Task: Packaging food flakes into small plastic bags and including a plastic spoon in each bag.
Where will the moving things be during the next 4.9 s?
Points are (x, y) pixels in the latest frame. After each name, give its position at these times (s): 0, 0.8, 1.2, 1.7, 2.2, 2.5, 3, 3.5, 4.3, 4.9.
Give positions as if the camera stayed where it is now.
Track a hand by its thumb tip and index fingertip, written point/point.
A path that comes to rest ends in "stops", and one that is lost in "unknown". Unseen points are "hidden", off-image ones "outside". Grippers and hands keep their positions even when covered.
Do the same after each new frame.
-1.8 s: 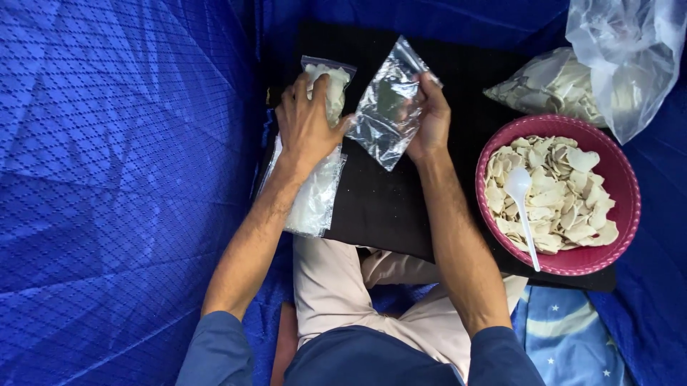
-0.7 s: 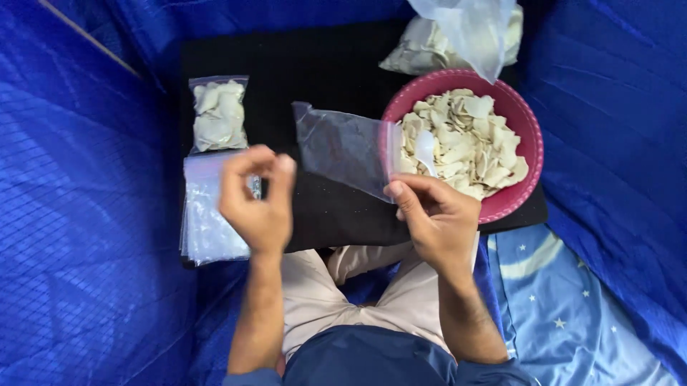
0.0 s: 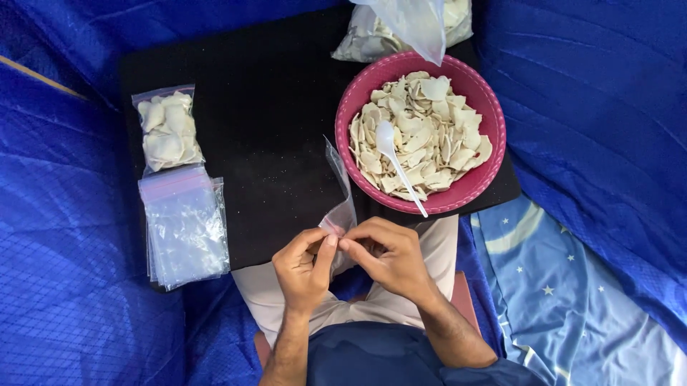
small clear zip bag: (340, 198) (296, 206) (303, 208) (308, 192) (297, 201) (300, 195) (298, 238) (295, 234) (302, 225) (326, 224)
left hand: (334, 234)/(337, 234) (342, 234)/(324, 223) (316, 229)/(313, 230) (311, 230)/(324, 237) (321, 250)/(326, 262) (334, 241)/(334, 251) (254, 195)/(262, 205) (248, 186)/(262, 178) (258, 169)/(257, 165) (350, 252)/(343, 184)
right hand: (342, 240)/(345, 243) (335, 218)/(337, 219) (339, 215)/(338, 220) (329, 218)/(335, 215) (338, 212)/(353, 207) (329, 215)/(332, 203) (328, 250)/(321, 241) (347, 244)/(324, 244) (357, 218)/(345, 219) (341, 205)/(349, 181)

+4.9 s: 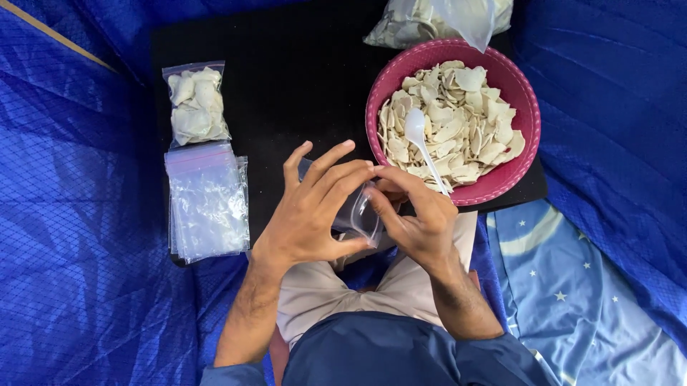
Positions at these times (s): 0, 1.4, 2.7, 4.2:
small clear zip bag: (352, 209) (350, 177) (346, 172) (385, 186)
white plastic spoon: (425, 153) (433, 125) (451, 139) (418, 168)
left hand: (372, 239)/(374, 170) (372, 195)/(356, 136) (370, 192)/(350, 130) (403, 197)/(412, 141)
right hand: (369, 191)/(381, 167) (445, 121)/(445, 119) (483, 123)/(472, 126) (428, 163)/(421, 158)

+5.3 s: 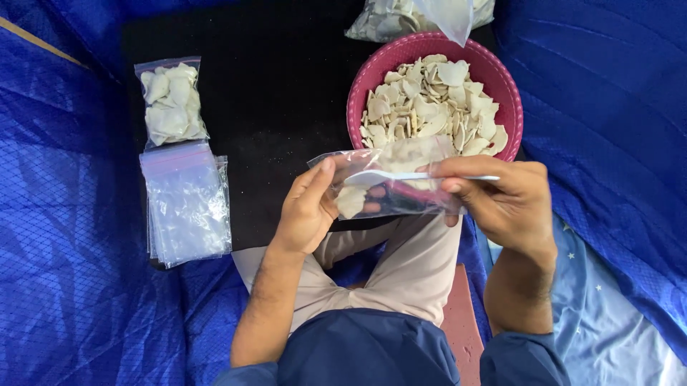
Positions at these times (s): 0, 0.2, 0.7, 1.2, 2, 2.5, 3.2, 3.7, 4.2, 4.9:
small clear zip bag: (384, 180) (385, 181) (386, 180) (345, 161) (345, 153) (355, 140) (353, 150) (356, 153) (372, 169) (386, 192)
white plastic spoon: (413, 176) (412, 175) (416, 172) (506, 133) (496, 143) (489, 113) (486, 120) (500, 122) (435, 169) (402, 174)
left hand: (328, 163)/(362, 157) (329, 165)/(364, 160) (324, 164)/(362, 157) (291, 157)/(320, 140) (357, 208)/(321, 118) (377, 206)/(353, 91) (376, 195)/(350, 86) (381, 199)/(353, 91) (394, 206)/(373, 103) (397, 215)/(402, 139)
right hand: (446, 185)/(441, 177) (447, 186)/(441, 174) (454, 177)/(449, 168) (551, 135)/(545, 126) (518, 138)/(507, 141) (506, 120)/(509, 110) (519, 116)/(507, 118) (548, 125)/(530, 120) (466, 175)/(460, 165) (415, 180)/(412, 168)

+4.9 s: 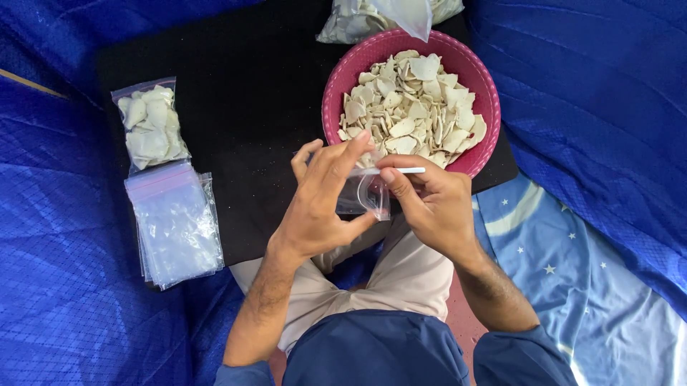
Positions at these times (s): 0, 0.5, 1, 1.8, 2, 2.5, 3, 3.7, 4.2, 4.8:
small clear zip bag: (360, 191) (351, 193) (348, 197) (353, 191) (352, 193) (347, 192) (344, 193) (347, 192) (345, 192) (348, 174)
white plastic spoon: (374, 172) (379, 178) (361, 194) (368, 178) (366, 189) (358, 193) (361, 197) (367, 195) (360, 194) (380, 167)
left hand: (376, 212)/(366, 137) (278, 193)/(305, 164) (289, 186)/(335, 168) (287, 187)/(332, 175) (285, 185)/(338, 172) (279, 188)/(328, 170) (276, 187)/(325, 172) (281, 188)/(328, 172) (285, 190)/(332, 173) (312, 191)/(320, 178)
right hand: (387, 176)/(383, 164) (411, 175)/(403, 168) (378, 188)/(370, 179) (389, 182)/(387, 168) (385, 189)/(379, 178) (382, 202)/(374, 188) (392, 206)/(381, 192) (398, 201)/(388, 188) (389, 201)/(380, 190) (410, 171)/(406, 159)

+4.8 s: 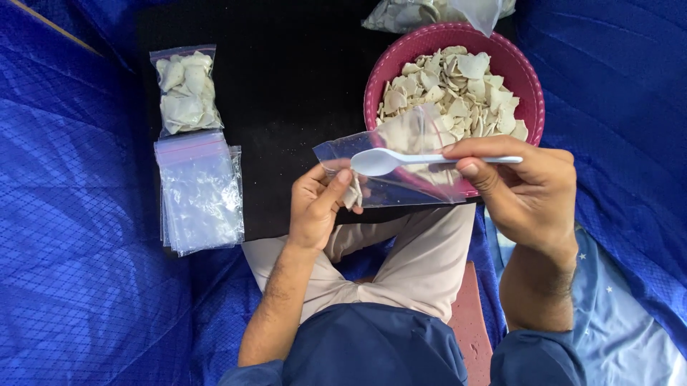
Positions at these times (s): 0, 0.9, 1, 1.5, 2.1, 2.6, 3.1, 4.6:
small clear zip bag: (389, 163) (356, 162) (361, 167) (355, 153) (350, 154) (355, 157) (345, 155) (333, 139)
white plastic spoon: (427, 160) (574, 152) (561, 141) (517, 135) (568, 113) (549, 106) (495, 135) (492, 135)
left hand: (345, 177)/(353, 164) (372, 211)/(348, 115) (379, 212)/(363, 118) (401, 195)/(397, 149) (381, 183)/(391, 185) (388, 185)/(376, 185) (406, 186)/(382, 183) (327, 155)/(331, 157)
right hand: (459, 167)/(457, 154) (592, 144)/(596, 145) (578, 135)/(576, 132) (532, 125)/(514, 136) (580, 114)/(577, 113) (574, 100)/(556, 102) (494, 153)/(488, 143) (502, 129)/(489, 133)

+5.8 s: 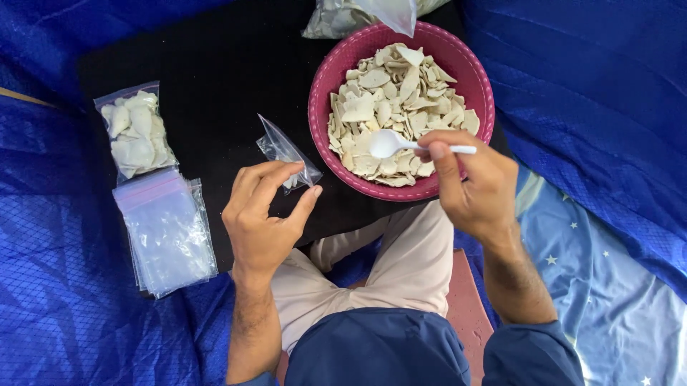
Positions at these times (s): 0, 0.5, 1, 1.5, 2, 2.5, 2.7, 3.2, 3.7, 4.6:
small clear zip bag: (287, 157) (285, 155) (285, 156) (287, 155) (294, 153) (304, 153) (302, 146) (318, 156) (345, 176) (351, 209)
white plastic spoon: (416, 146) (395, 140) (395, 131) (382, 131) (382, 126) (395, 121) (415, 150) (369, 166) (372, 164) (354, 206)
left hand: (297, 178)/(300, 169) (306, 183)/(297, 169) (311, 188)/(297, 172) (311, 191)/(302, 181) (314, 187)/(309, 183) (320, 183)/(322, 185) (326, 179)/(331, 184) (367, 188)/(373, 190) (386, 227)/(399, 221) (297, 203)/(331, 192)
right hand: (442, 142)/(423, 138) (419, 145)/(401, 142) (418, 129)/(401, 128) (410, 124)/(391, 126) (407, 126)/(392, 118) (434, 120)/(414, 112) (458, 151)/(436, 139) (398, 174)/(383, 164) (409, 170)/(396, 161) (381, 225)/(366, 210)

